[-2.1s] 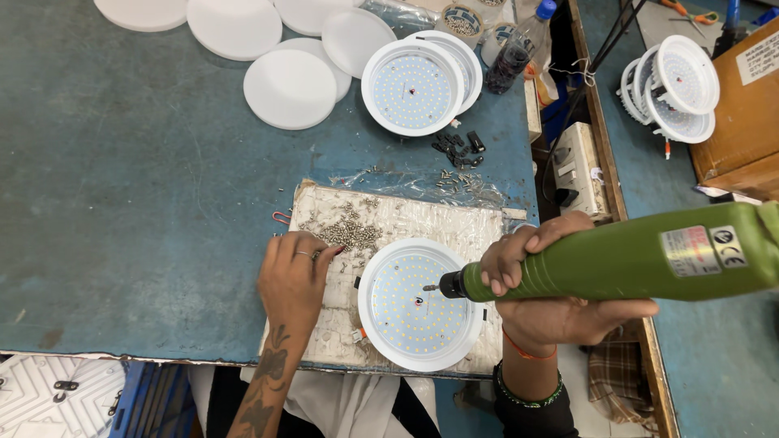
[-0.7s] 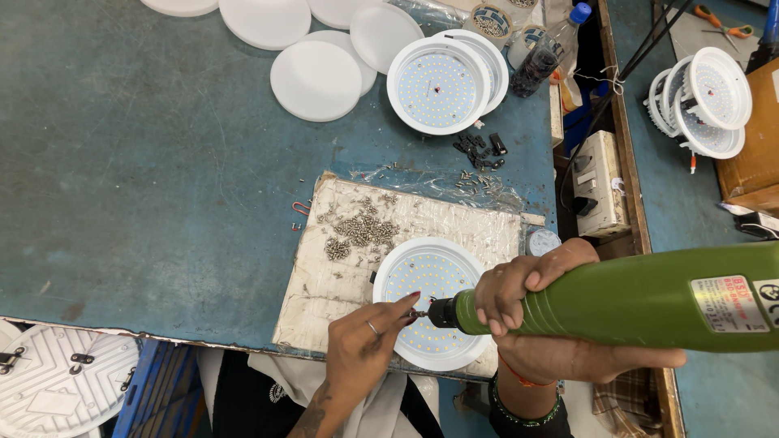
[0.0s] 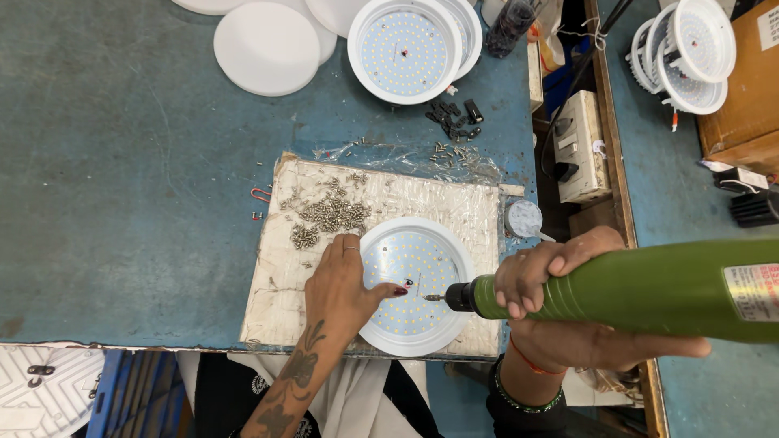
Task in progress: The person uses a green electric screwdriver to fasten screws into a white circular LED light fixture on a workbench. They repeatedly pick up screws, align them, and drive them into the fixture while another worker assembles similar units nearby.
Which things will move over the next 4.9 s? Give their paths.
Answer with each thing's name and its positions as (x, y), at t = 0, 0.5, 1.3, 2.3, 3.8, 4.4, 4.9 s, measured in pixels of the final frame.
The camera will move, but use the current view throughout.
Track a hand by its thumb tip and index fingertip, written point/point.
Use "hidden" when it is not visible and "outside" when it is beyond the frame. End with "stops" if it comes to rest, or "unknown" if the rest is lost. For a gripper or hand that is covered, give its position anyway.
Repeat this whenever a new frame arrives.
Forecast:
green electric screwdriver: (639, 290) (638, 334) (657, 281) (722, 123) (727, 148) (705, 201) (675, 208)
small metal screw: (427, 297) (440, 315) hidden hidden hidden hidden hidden
left hand: (403, 293)/(358, 247) (399, 290)/(358, 251) (395, 281)/(360, 236) (391, 279)/(355, 245) (395, 275)/(358, 238) (324, 228)/(319, 223) (365, 256)/(358, 231)
right hand: (731, 356)/(567, 273) (703, 401)/(560, 306) (642, 283)/(588, 249) (438, 271)/(454, 242) (773, 182)/(762, 115) (766, 259)/(623, 185) (758, 275)/(599, 201)

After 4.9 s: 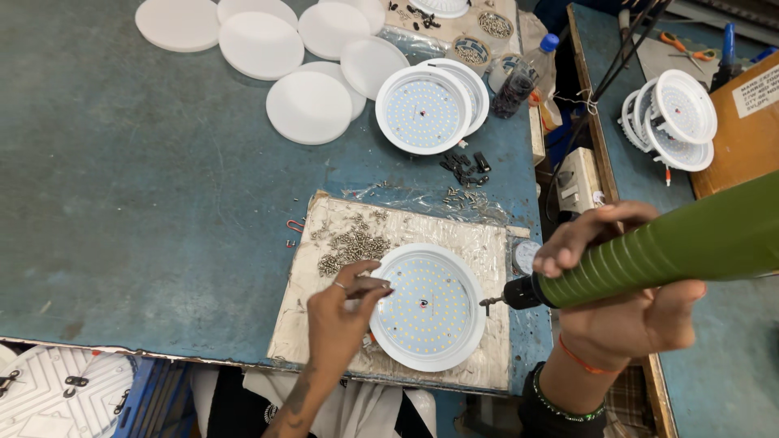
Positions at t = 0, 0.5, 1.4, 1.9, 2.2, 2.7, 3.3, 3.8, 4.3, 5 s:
green electric screwdriver: (663, 251) (652, 286) (651, 261) (653, 254) (670, 286) (643, 346) (602, 345) (581, 348) (627, 324) (623, 320)
small metal screw: (388, 288) (440, 323) (450, 326) (458, 313) (465, 324) (455, 337) (447, 332) (446, 331) (449, 325) hidden
left hand: (382, 290)/(377, 266) (430, 328)/(423, 303) (447, 333)/(448, 305) (460, 330)/(450, 289) (437, 335)/(436, 293) (425, 340)/(434, 288) (431, 342)/(435, 286) (430, 340)/(436, 286) (346, 266)/(347, 248) (351, 259)/(343, 256)
right hand: (730, 303)/(593, 240) (715, 349)/(540, 299) (659, 327)/(588, 225) (663, 319)/(593, 242) (740, 351)/(590, 287) (698, 399)/(562, 329) (629, 386)/(532, 314) (608, 384)/(515, 315) (688, 370)/(565, 316) (689, 372)/(556, 311)

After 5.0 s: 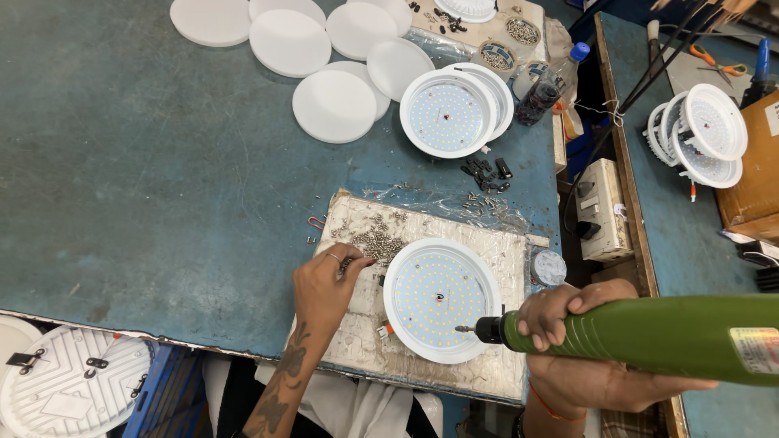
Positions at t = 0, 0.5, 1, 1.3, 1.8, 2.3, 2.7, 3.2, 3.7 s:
green electric screwdriver: (645, 336) (640, 329) (630, 331) (631, 335) (625, 337) (621, 328) (589, 332) (556, 345) (559, 343)
small metal screw: (371, 260) (399, 308) (420, 330) (422, 333) (430, 337) (423, 327) (420, 324) (411, 323) (413, 326)
left hand: (368, 258)/(361, 255) (386, 308)/(390, 295) (408, 332)/(409, 324) (418, 339)/(409, 309) (418, 347)/(426, 317) (400, 294)/(368, 259) (416, 298)/(390, 266) (422, 298)/(388, 270) (423, 298)/(395, 269)
right hand: (718, 394)/(577, 323) (716, 385)/(563, 317) (711, 386)/(555, 320) (706, 392)/(547, 318) (694, 395)/(541, 323) (685, 384)/(542, 316) (635, 383)/(520, 311) (593, 392)/(496, 318) (591, 390)/(498, 314)

